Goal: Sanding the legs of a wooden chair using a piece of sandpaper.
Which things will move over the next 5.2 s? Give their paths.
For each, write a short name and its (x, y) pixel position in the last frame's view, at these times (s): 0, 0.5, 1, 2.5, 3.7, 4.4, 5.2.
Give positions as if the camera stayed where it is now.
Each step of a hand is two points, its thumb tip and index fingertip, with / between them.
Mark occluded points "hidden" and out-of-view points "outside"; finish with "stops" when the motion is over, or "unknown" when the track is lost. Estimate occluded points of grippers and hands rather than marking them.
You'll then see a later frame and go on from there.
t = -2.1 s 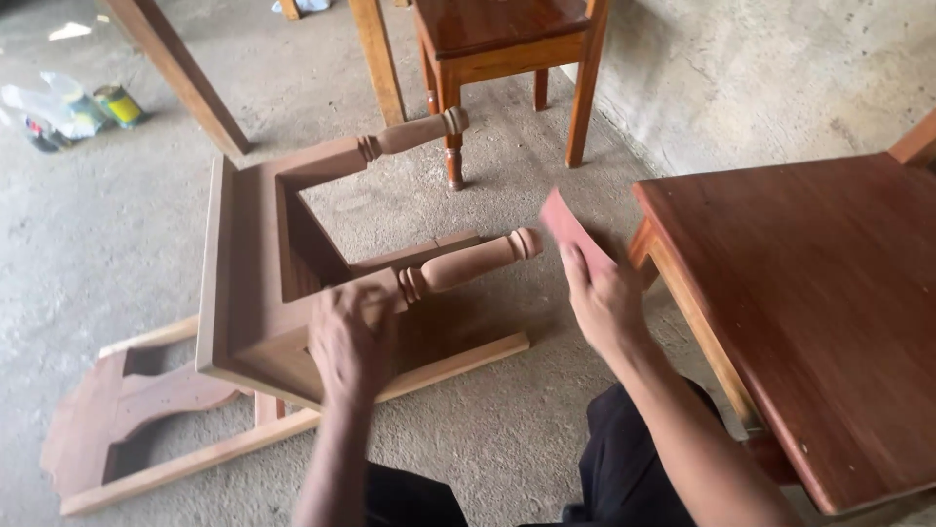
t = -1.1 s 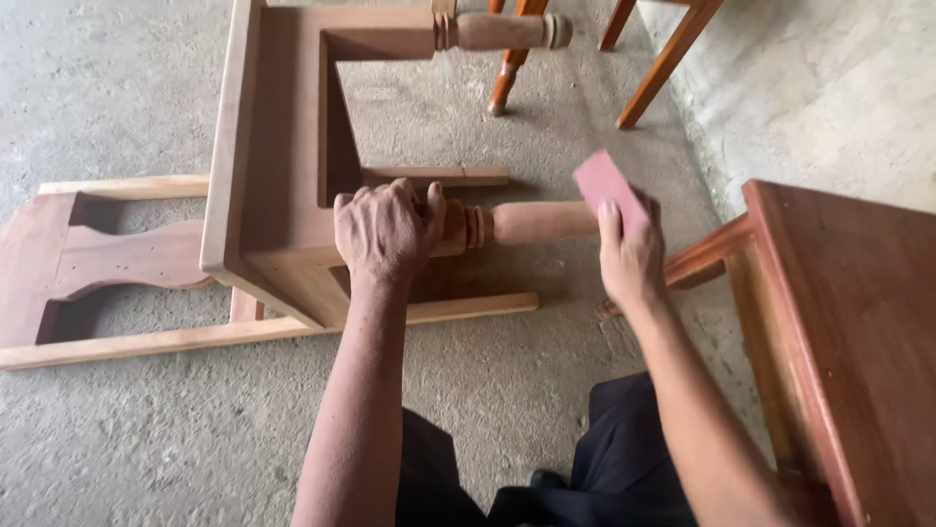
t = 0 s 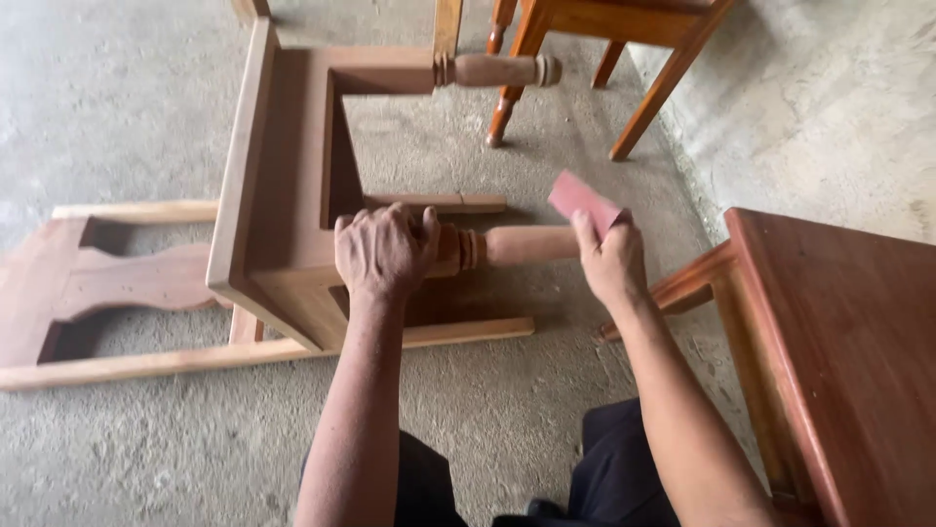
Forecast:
pink folded sandpaper: (586, 203) (632, 191) (604, 203) (682, 236) (599, 229) (603, 229) (598, 211)
left hand: (429, 211)/(403, 234) (431, 215)/(404, 239) (430, 213)/(404, 235) (429, 217)/(405, 243) (432, 219)/(403, 246) (427, 226)/(400, 256) (408, 200)/(399, 208)
right hand: (591, 213)/(588, 230) (613, 212)/(609, 233) (593, 217)/(589, 222) (668, 262)/(649, 288) (600, 244)/(595, 223) (599, 231)/(602, 233) (596, 206)/(599, 206)

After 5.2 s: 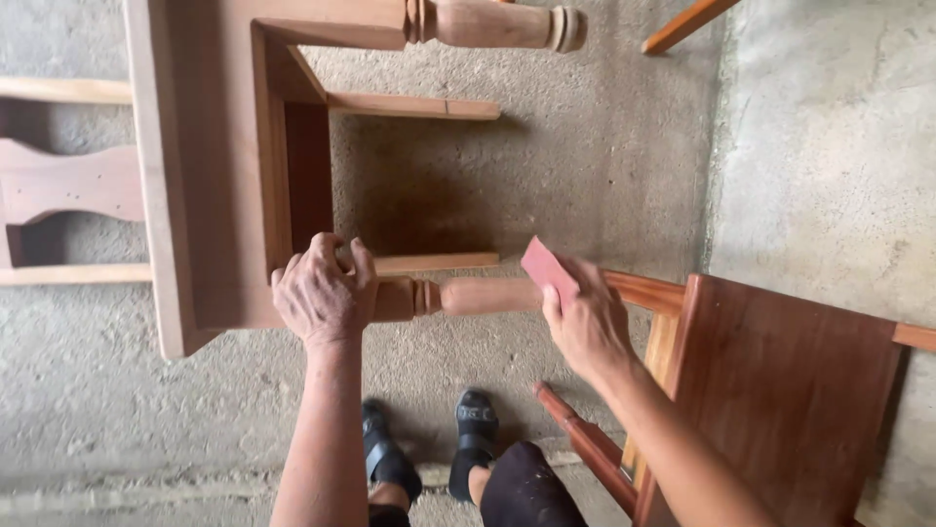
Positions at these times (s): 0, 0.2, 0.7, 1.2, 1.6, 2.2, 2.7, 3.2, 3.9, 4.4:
pink folded sandpaper: (550, 271) (540, 255) (541, 249) (557, 265) (546, 254) (543, 254) (542, 257) (533, 254) (559, 246) (572, 261)
left hand: (352, 243)/(342, 249) (347, 235)/(338, 243) (343, 234)/(336, 237) (340, 233)/(335, 242) (339, 236)/(334, 244) (340, 236)/(334, 242) stops
right hand: (547, 274)/(557, 256) (542, 265)/(554, 256) (547, 252)/(549, 268) (545, 283)/(559, 277) (537, 263)/(558, 280) (538, 259)/(555, 268) (540, 275)/(560, 300) (538, 265)/(554, 296) (563, 251)/(557, 265) (569, 273)/(574, 281)

